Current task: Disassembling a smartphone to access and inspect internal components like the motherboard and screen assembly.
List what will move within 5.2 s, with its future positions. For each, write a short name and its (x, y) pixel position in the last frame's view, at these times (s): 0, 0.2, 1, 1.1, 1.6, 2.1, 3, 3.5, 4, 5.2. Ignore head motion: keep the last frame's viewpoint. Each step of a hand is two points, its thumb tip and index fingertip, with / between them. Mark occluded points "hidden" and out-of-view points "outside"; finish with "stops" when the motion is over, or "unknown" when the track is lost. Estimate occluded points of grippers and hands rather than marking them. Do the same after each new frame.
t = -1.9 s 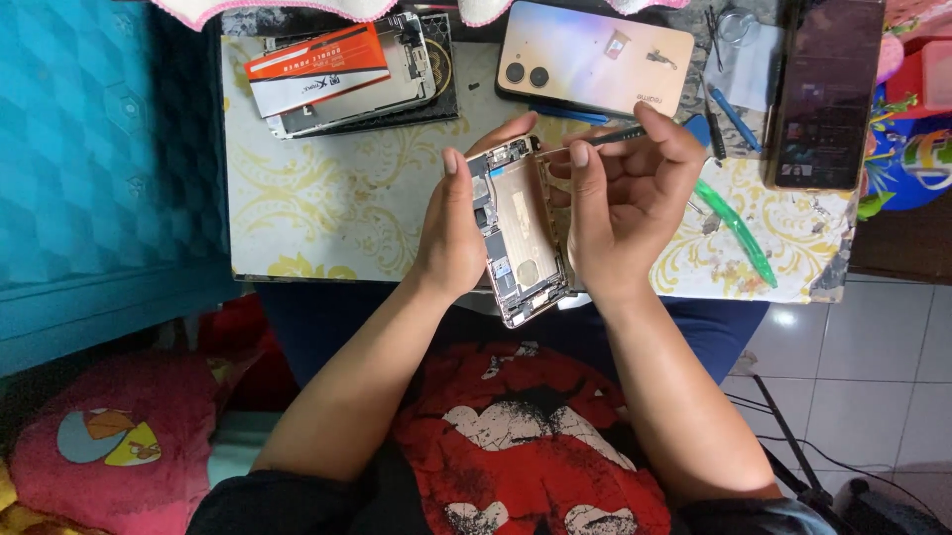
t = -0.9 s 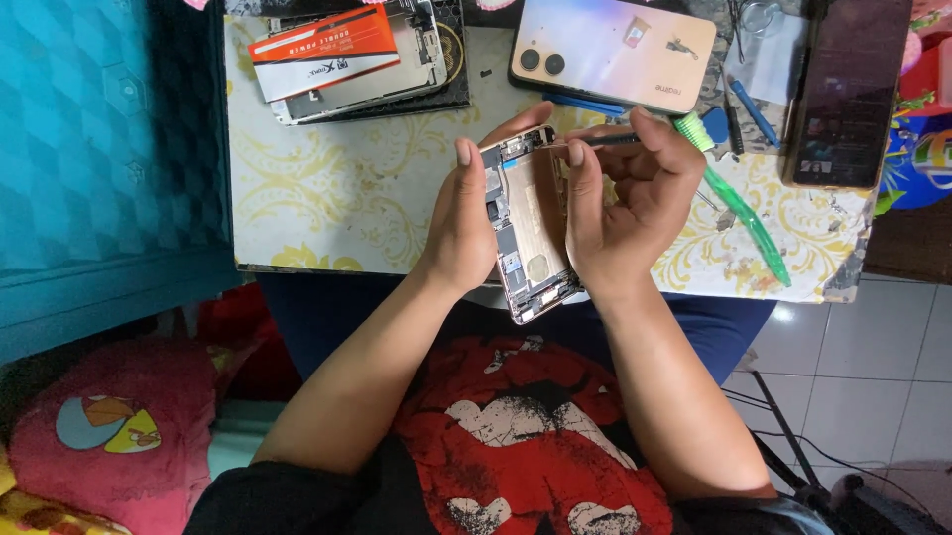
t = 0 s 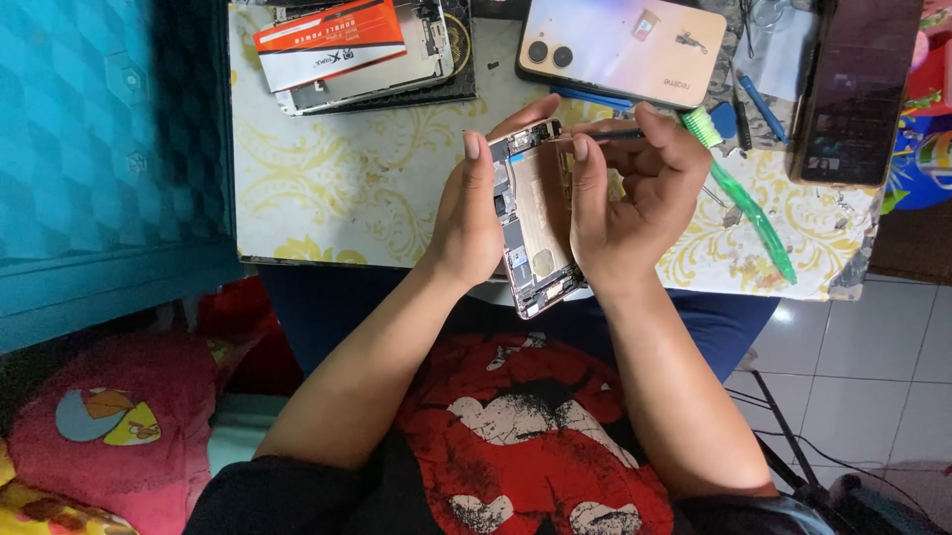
opened gold phone chassis: (533, 218) (533, 220) (536, 215) (533, 216) (525, 223) (523, 225) (515, 223) (524, 223) (534, 222) (484, 207)
black precision screwdriver: (602, 135) (604, 135) (589, 134) (587, 135) (576, 137) (577, 135) (600, 111) (594, 154) (604, 156) (623, 131)
left hand: (472, 137)/(557, 102) (473, 138)/(556, 103) (472, 134)/(547, 100) (471, 136)/(545, 99) (466, 142)/(541, 103) (460, 141)/(540, 103) (453, 146)/(533, 101) (456, 145)/(530, 101) (470, 140)/(538, 99) (444, 120)/(467, 96)
right hand: (586, 142)/(641, 116) (588, 141)/(643, 114) (594, 137)/(601, 129) (587, 131)/(601, 127) (585, 137)/(622, 137) (587, 137)/(609, 132) (596, 116)/(619, 111) (574, 153)/(577, 147) (590, 158)/(587, 147) (604, 126)/(615, 136)

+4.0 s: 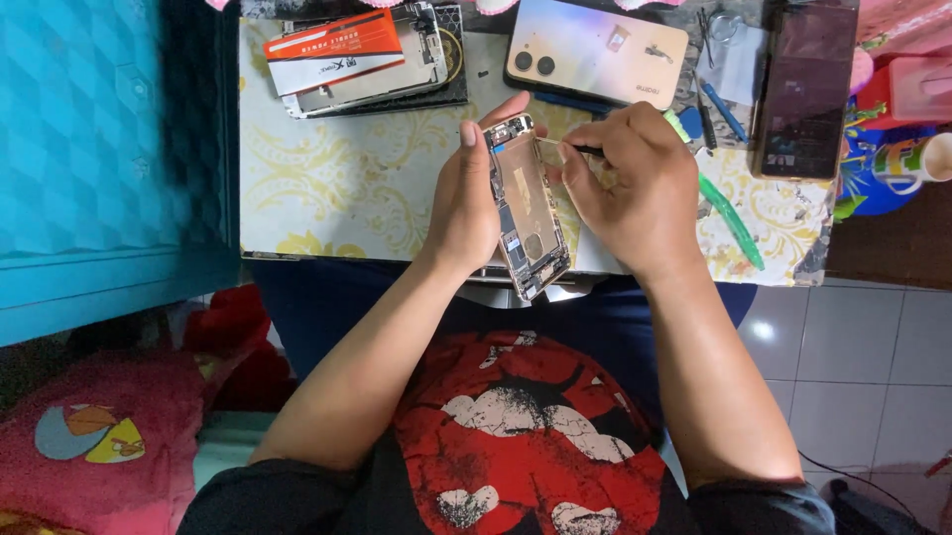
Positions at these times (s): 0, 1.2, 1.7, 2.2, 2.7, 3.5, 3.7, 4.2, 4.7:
opened gold phone chassis: (525, 207) (479, 194) (446, 185) (432, 199) (469, 204) (472, 200) (466, 175) (491, 174) (483, 173)
black precision screwdriver: (586, 149) (602, 125) (615, 142) (607, 154) (602, 159) (609, 165) (624, 157) (650, 141) (582, 141)
left hand: (467, 128)/(526, 98) (443, 112)/(462, 95) (451, 139)/(414, 93) (461, 138)/(437, 114) (510, 152)/(510, 130) (507, 156)/(509, 159) (479, 203)/(490, 201) (501, 182)/(503, 184) (485, 166)/(490, 172)
right hand: (573, 151)/(571, 140) (585, 121)/(595, 129) (594, 133)/(601, 138) (589, 136)/(594, 151) (583, 141)/(591, 156) (594, 149)/(592, 148) (604, 140)/(601, 135) (628, 151)/(699, 116) (564, 155)/(628, 111)

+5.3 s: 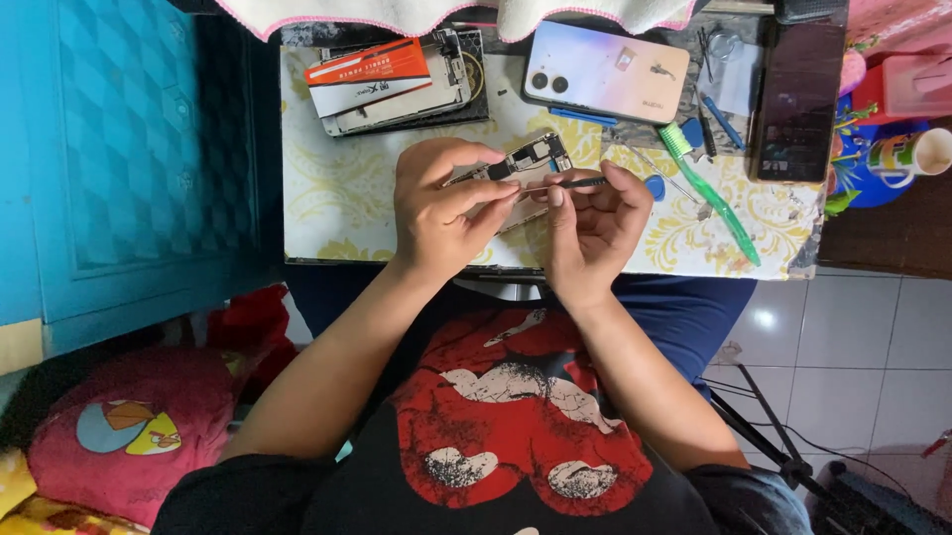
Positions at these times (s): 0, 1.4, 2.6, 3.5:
opened gold phone chassis: (515, 187) (506, 185) (531, 191) (541, 195)
black precision screwdriver: (573, 184) (567, 178) (649, 135) (667, 134)
left hand: (511, 186)/(512, 194) (527, 205)/(508, 148) (499, 226)/(470, 192) (502, 232)/(516, 176)
right hand: (557, 191)/(607, 163) (554, 189)/(603, 157) (640, 143)/(685, 118) (655, 142)/(704, 118)

